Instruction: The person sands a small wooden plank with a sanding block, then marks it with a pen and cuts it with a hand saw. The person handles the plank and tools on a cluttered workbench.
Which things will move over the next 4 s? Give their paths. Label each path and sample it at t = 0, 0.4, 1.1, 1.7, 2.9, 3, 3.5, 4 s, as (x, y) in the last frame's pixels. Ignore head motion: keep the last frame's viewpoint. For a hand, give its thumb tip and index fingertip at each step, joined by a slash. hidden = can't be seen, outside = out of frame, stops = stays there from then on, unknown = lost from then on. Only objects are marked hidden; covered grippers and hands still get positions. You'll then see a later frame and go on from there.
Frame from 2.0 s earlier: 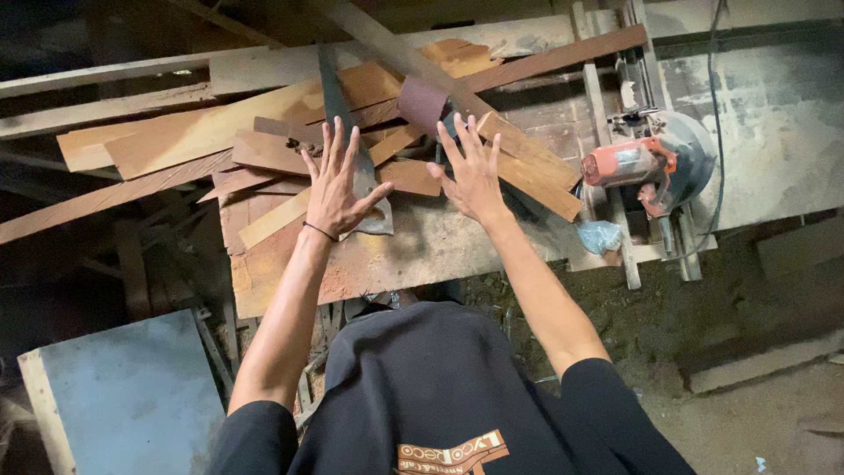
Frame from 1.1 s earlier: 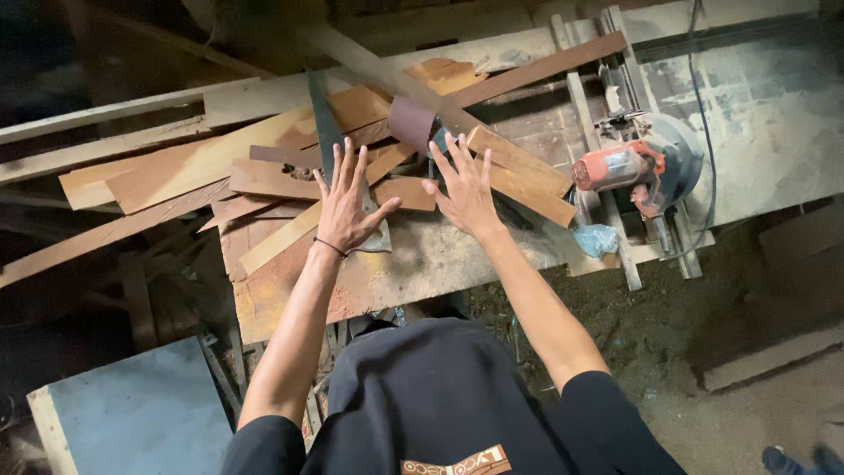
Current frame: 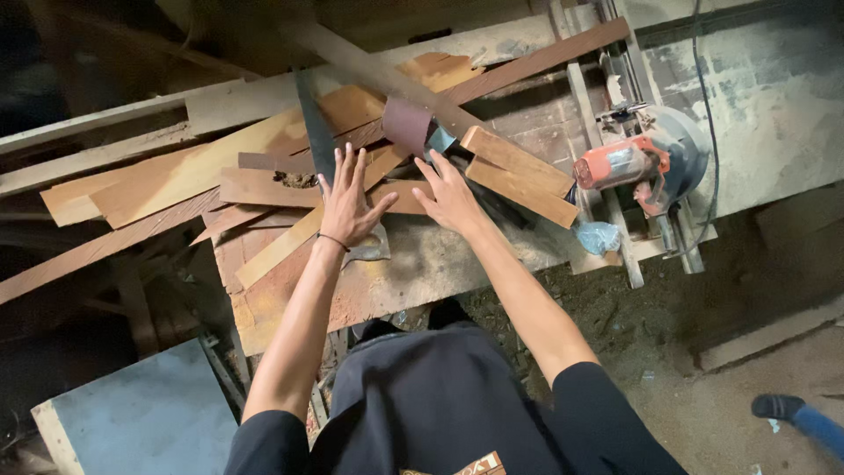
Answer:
hand saw: (327, 161) (327, 161) (327, 161) (311, 161) (340, 142) (342, 140) (339, 147) (339, 147)
brown plank with a ragged edge: (324, 193) (324, 193) (324, 193) (324, 193) (301, 190) (305, 192) (313, 227) (321, 250)
long pale yellow wooden slat: (322, 215) (322, 215) (301, 203) (276, 183) (245, 133) stops
left hand: (396, 197)/(362, 149) (390, 161)/(369, 128) (304, 216)/(296, 202) (283, 227)/(266, 201) (281, 207)/(278, 168) (282, 207)/(279, 174) (298, 252)/(276, 207) (307, 282)/(289, 258)
right hand: (416, 191)/(419, 158) (413, 181)/(416, 151) (377, 225)/(378, 219) (355, 239)/(355, 235) (415, 215)/(401, 195) (418, 221)/(405, 193) (365, 240)/(364, 205) (393, 226)/(379, 205)

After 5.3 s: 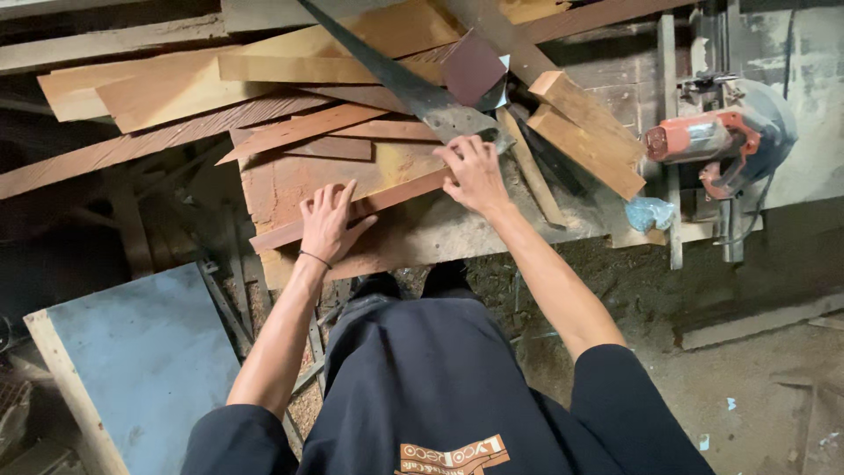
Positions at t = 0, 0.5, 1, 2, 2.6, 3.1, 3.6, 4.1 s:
hand saw: (411, 90) (421, 85) (394, 94) (382, 119) stops
maroon sandpaper roll: (473, 69) (473, 69) (473, 69) (477, 47) (432, 139) (371, 168) (368, 196) (379, 192)
left hand: (372, 219)/(352, 182) (398, 193)/(375, 176) (393, 187)/(379, 174) (402, 119)/(397, 119) (421, 118)/(425, 100) (377, 160)/(352, 134) (335, 173)/(378, 165) (354, 176)/(380, 162)
right hand: (451, 182)/(443, 156) (474, 141)/(466, 119) (471, 115)/(461, 101) (473, 62)/(492, 24) (441, 162)/(445, 89) (383, 199)/(387, 129) (378, 216)/(380, 152) (369, 223)/(393, 154)

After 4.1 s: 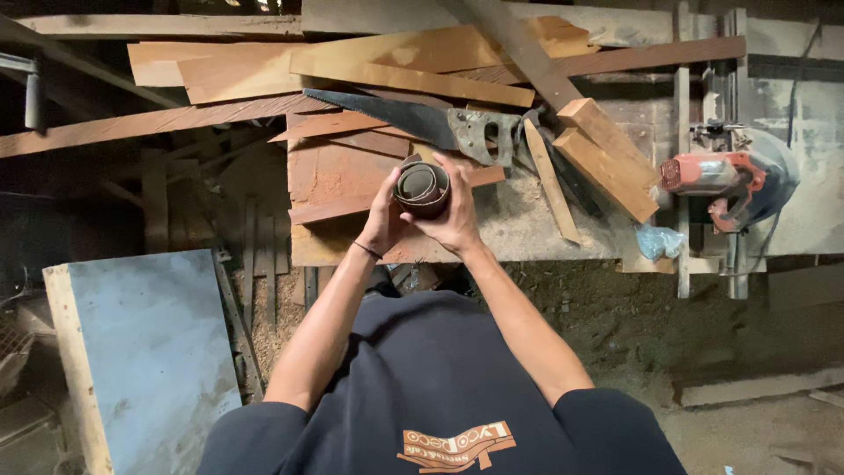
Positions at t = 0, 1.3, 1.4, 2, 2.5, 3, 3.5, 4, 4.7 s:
maroon sandpaper roll: (422, 189) (494, 166) (497, 170) (412, 206) (515, 175) (409, 189) (378, 193) (386, 188) (390, 193)
brown plank with a ragged edge: (393, 197) (393, 197) (407, 204) (426, 207) (421, 207) (418, 199) (411, 202) stops
left hand: (398, 175)/(420, 169) (408, 195)/(404, 179) (381, 200)/(376, 186) (372, 236)/(364, 216) (367, 231)/(355, 214) (344, 214)/(340, 193) (377, 176)/(393, 182) (372, 173)/(397, 176) (390, 190)/(407, 191)
right hand: (404, 221)/(438, 158) (481, 188)/(517, 152) (487, 193)/(514, 158) (410, 229)/(417, 196) (503, 186)/(532, 162) (401, 213)/(414, 176) (399, 253)/(394, 157) (386, 220)/(393, 134) (385, 231)/(397, 144)

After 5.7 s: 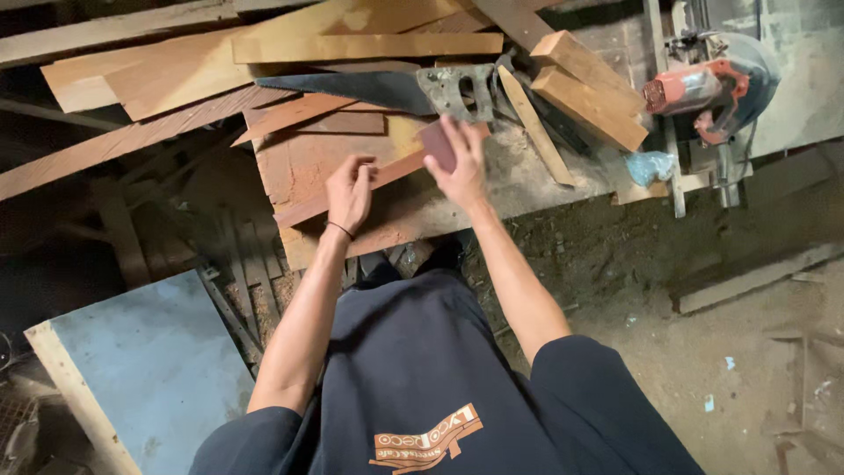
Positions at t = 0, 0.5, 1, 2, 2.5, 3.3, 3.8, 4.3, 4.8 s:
maroon sandpaper roll: (442, 145) (457, 135) (492, 127) (389, 181) (499, 116) (375, 168) (373, 175) (471, 119) (377, 169)
brown plank with a ragged edge: (384, 174) (369, 176) (380, 169) (418, 157) (402, 156) (383, 149) (394, 144) (397, 156) (407, 153)
left hand: (366, 163)/(373, 157) (339, 207)/(311, 186) (343, 203)/(313, 195) (351, 202)/(327, 188) (346, 202)/(326, 185) (328, 220)/(310, 207) (330, 221)/(320, 204) stops
right hand: (427, 161)/(446, 115) (438, 149)/(456, 116) (468, 138)/(483, 105) (392, 200)/(382, 171) (478, 128)/(491, 98) (363, 177)/(366, 163) (367, 201)/(365, 180) (458, 134)/(472, 105) (371, 195)/(364, 170)

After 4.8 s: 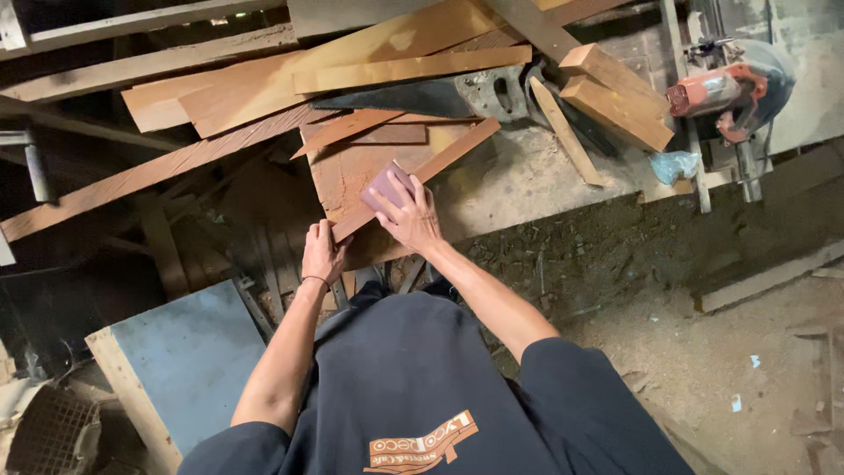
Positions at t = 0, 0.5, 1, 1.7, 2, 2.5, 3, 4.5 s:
maroon sandpaper roll: (388, 190) (435, 156) (459, 150) (455, 168) (457, 169) (455, 166) (381, 212) (301, 240)
brown plank with a ragged edge: (413, 181) (418, 183) (416, 189) (422, 190) (425, 194) (423, 189) (420, 185) (395, 185)
left hand: (350, 238)/(334, 225) (356, 248)/(341, 226) (349, 242)/(332, 236) (349, 249)/(327, 216) (358, 251)/(332, 219) (355, 250)/(329, 217) (355, 249)/(325, 209) (265, 244)/(299, 235)
right hand: (383, 215)/(376, 192) (431, 178)/(426, 169) (451, 163)/(457, 139) (448, 178)/(444, 157) (445, 180)/(446, 160) (452, 177)/(457, 150) (382, 226)/(376, 202) (306, 250)/(300, 224)

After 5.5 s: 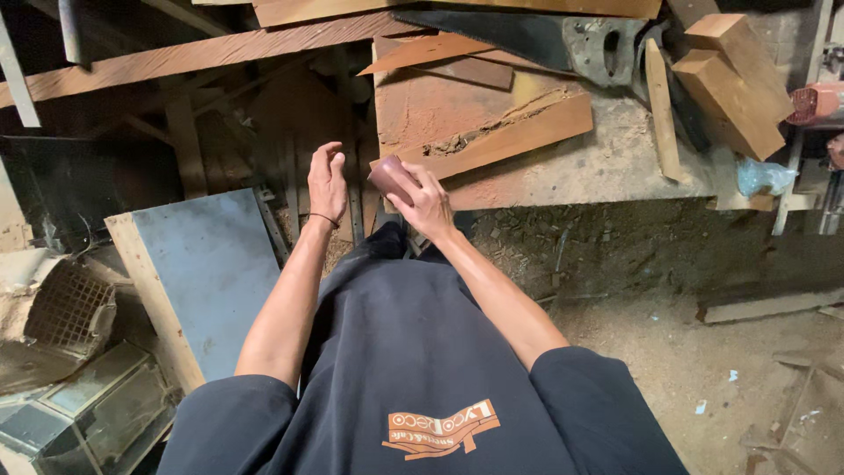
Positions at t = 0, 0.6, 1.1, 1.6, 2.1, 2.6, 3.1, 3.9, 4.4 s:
maroon sandpaper roll: (393, 179) (438, 168) (465, 149) (508, 130) (550, 110) (572, 115) (583, 114) (578, 118) (577, 107)
brown plank with a ragged edge: (483, 139) (491, 144) (486, 143) (460, 144) (446, 142) (451, 140) (458, 142) (441, 141) (445, 143)
left hand: (338, 155)/(338, 145) (377, 174)/(379, 162) (408, 175)/(404, 153) (438, 169)/(438, 144) (472, 175)/(479, 135) (456, 170)/(461, 127) (470, 177)/(454, 120) (495, 151)/(495, 104) (496, 146)/(492, 101)
right hand: (394, 191)/(400, 161) (433, 184)/(440, 154) (463, 162)/(464, 133) (505, 143)/(514, 111) (537, 122)/(558, 89) (561, 122)/(592, 92) (575, 119)/(606, 91) (572, 127)/(596, 93) (570, 118)/(596, 83)

